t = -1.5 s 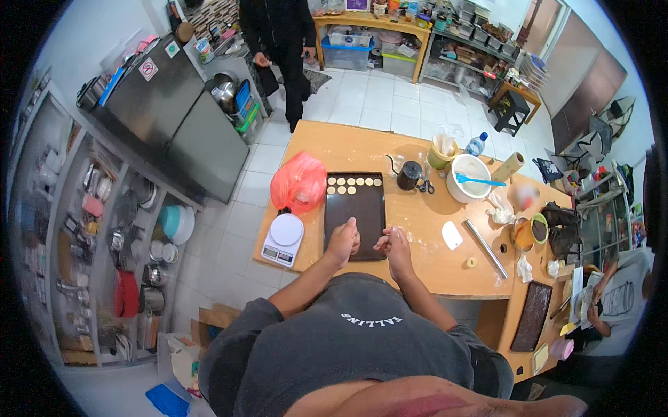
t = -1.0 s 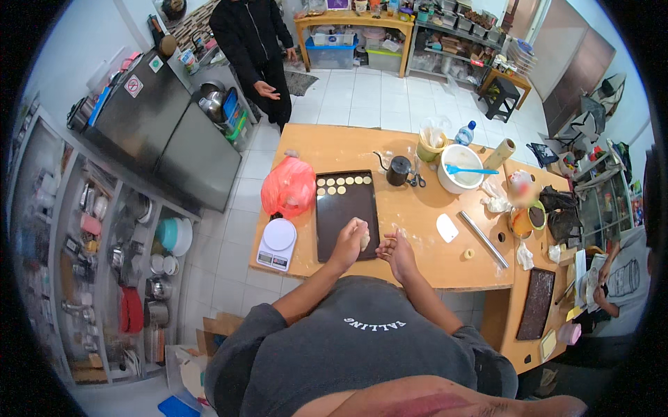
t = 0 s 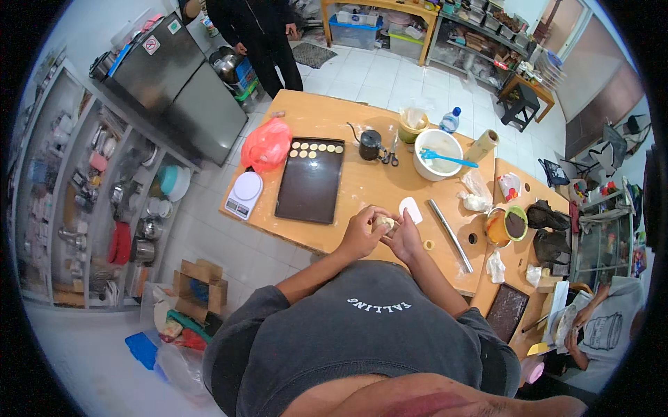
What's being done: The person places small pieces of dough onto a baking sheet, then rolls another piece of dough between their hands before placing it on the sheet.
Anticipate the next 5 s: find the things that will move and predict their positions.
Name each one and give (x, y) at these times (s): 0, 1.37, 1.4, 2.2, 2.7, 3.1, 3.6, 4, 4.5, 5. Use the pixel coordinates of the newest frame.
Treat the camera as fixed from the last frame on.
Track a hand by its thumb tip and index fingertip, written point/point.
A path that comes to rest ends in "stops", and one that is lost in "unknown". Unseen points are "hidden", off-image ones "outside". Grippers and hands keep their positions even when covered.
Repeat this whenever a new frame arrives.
small pale dough ball: (384, 222) hidden hidden (343, 220) (302, 211) (300, 203) (374, 211) (388, 219) (403, 228) (420, 224)
left hand: (387, 227)/(386, 211) (355, 203)/(353, 223) (351, 202)/(348, 223) (302, 187)/(320, 185) (306, 187)/(308, 201) (305, 185)/(299, 200) (358, 201)/(365, 190) (379, 195)/(386, 199) (410, 204)/(415, 219) (435, 228)/(425, 198)
right hand: (407, 210)/(388, 216) (404, 218)/(406, 211) (401, 218)/(402, 211) (356, 204)/(347, 217) (317, 192)/(317, 188) (341, 198)/(330, 201) (393, 201)/(377, 200) (410, 196)/(404, 210) (446, 209)/(434, 213) (439, 211)/(423, 218)

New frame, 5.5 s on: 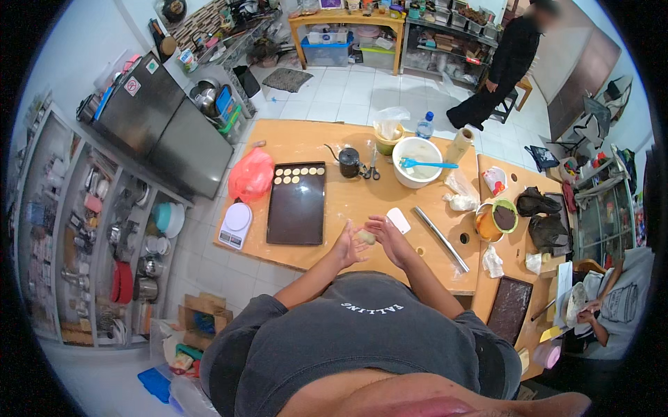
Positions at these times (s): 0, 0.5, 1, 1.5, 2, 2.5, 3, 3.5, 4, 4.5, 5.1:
small pale dough ball: (365, 237) (309, 231) (317, 228) (311, 232) (363, 228) (429, 255) (388, 246) (380, 230) (340, 231) (289, 228) (303, 233)
left hand: (351, 221)/(361, 227) (306, 199)/(312, 216) (287, 208)/(293, 194) (306, 209)/(322, 221) (375, 232)/(372, 219) (407, 235)/(405, 223) (386, 220)/(391, 235) (381, 232)/(384, 222) (304, 210)/(317, 213) (293, 206)/(298, 220) (301, 213)/(313, 226)
right hand: (387, 217)/(374, 218) (354, 210)/(343, 215) (336, 210)/(321, 222) (323, 221)/(317, 218) (406, 230)/(384, 236) (446, 229)/(434, 249) (445, 225)/(428, 229) (402, 220)/(382, 227) (352, 212)/(343, 227) (324, 206)/(313, 208) (344, 224)/(331, 228)

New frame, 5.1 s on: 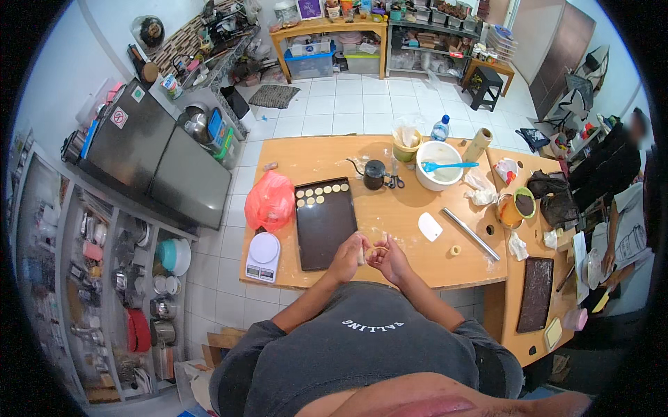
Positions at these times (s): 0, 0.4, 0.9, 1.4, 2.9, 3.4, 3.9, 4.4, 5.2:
small pale dough ball: (361, 256) (406, 246) (446, 249) (450, 253) (360, 253) (369, 253) (377, 253) (401, 245) (471, 235)
left hand: (357, 236)/(368, 247) (409, 251)/(409, 236) (450, 256)/(445, 245) (442, 253)/(435, 239) (326, 238)/(341, 238) (320, 233)/(327, 238) (357, 254)/(340, 218) (382, 227)/(399, 229) (475, 218)/(468, 204)
right hand: (389, 238)/(377, 244) (425, 239)/(413, 246) (457, 234)/(446, 241) (452, 238)/(448, 249) (358, 243)/(353, 253) (363, 239)/(355, 231) (396, 234)/(378, 240) (432, 224)/(413, 233) (484, 219)/(473, 229)

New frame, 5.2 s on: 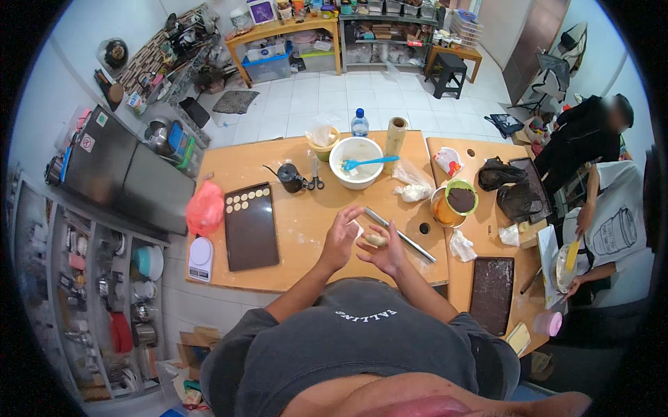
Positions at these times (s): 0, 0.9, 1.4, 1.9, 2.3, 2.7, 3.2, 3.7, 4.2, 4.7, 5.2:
small pale dough ball: (374, 239) (287, 260) (286, 272) (264, 260) (260, 259) (350, 254) (343, 270) (347, 253) (367, 250) (322, 253) (280, 254)
left hand: (355, 223)/(355, 207) (284, 234)/(285, 251) (260, 267)/(261, 239) (252, 239)/(273, 248) (257, 238)/(262, 256) (320, 257)/(300, 223) (321, 245)/(345, 243) (333, 245)/(342, 232) (305, 245)/(298, 235) (277, 240)/(278, 252) (256, 258)/(259, 237)
right hand: (390, 221)/(375, 232) (340, 228)/(329, 234) (305, 251)/(287, 262) (280, 239)/(267, 249) (321, 243)/(307, 253) (366, 224)/(354, 239) (363, 236)/(355, 254) (372, 232)/(358, 244) (372, 223)/(370, 244) (324, 225)/(313, 235) (300, 236)/(283, 239)

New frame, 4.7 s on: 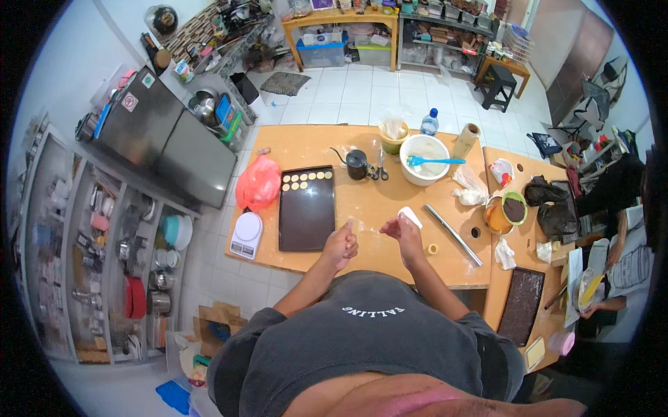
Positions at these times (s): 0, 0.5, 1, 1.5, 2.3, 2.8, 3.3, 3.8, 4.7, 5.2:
small pale dough ball: (392, 242) (349, 238) (350, 239) (346, 242) (445, 249) (417, 238) (375, 235) (361, 243) (348, 249) (433, 240)
left hand: (350, 224)/(351, 236) (337, 240)/(340, 219) (320, 220)/(333, 223) (347, 218)/(351, 233) (470, 242)/(462, 219) (405, 223)/(420, 226) (372, 214)/(376, 231) (332, 223)/(335, 215) (355, 230)/(357, 241) (436, 241)/(439, 216)
right hand: (403, 214)/(389, 223) (373, 222)/(354, 224) (363, 218)/(348, 226) (398, 221)/(381, 222) (466, 227)/(447, 237) (456, 216)/(438, 215) (409, 223)/(397, 229) (372, 223)/(363, 236) (366, 241)/(368, 237) (451, 232)/(429, 234)

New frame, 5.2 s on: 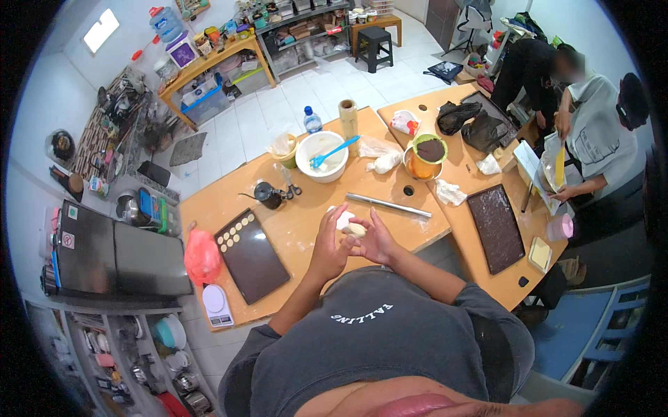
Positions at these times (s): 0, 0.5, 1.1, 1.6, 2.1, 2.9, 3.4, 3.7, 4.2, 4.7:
small pale dough ball: (355, 229) (379, 233) (350, 240) (323, 246) (292, 258) (331, 244) (356, 234) (351, 238) (342, 246) (332, 254)
left hand: (350, 232)/(343, 207) (354, 227)/(373, 224) (346, 224)/(354, 230) (328, 252)/(324, 234) (253, 265)/(265, 257) (275, 245)/(287, 249) (346, 232)/(333, 215) (338, 242)/(352, 235) (336, 233)/(345, 242) (337, 260)/(322, 237)
right hand: (372, 210)/(352, 224) (382, 214)/(375, 224) (380, 212)/(370, 226) (332, 221)/(315, 237) (295, 239)/(293, 260) (324, 234)/(314, 246) (358, 207)/(354, 226) (372, 209)/(372, 230) (379, 202)/(364, 218) (341, 221)/(325, 240)

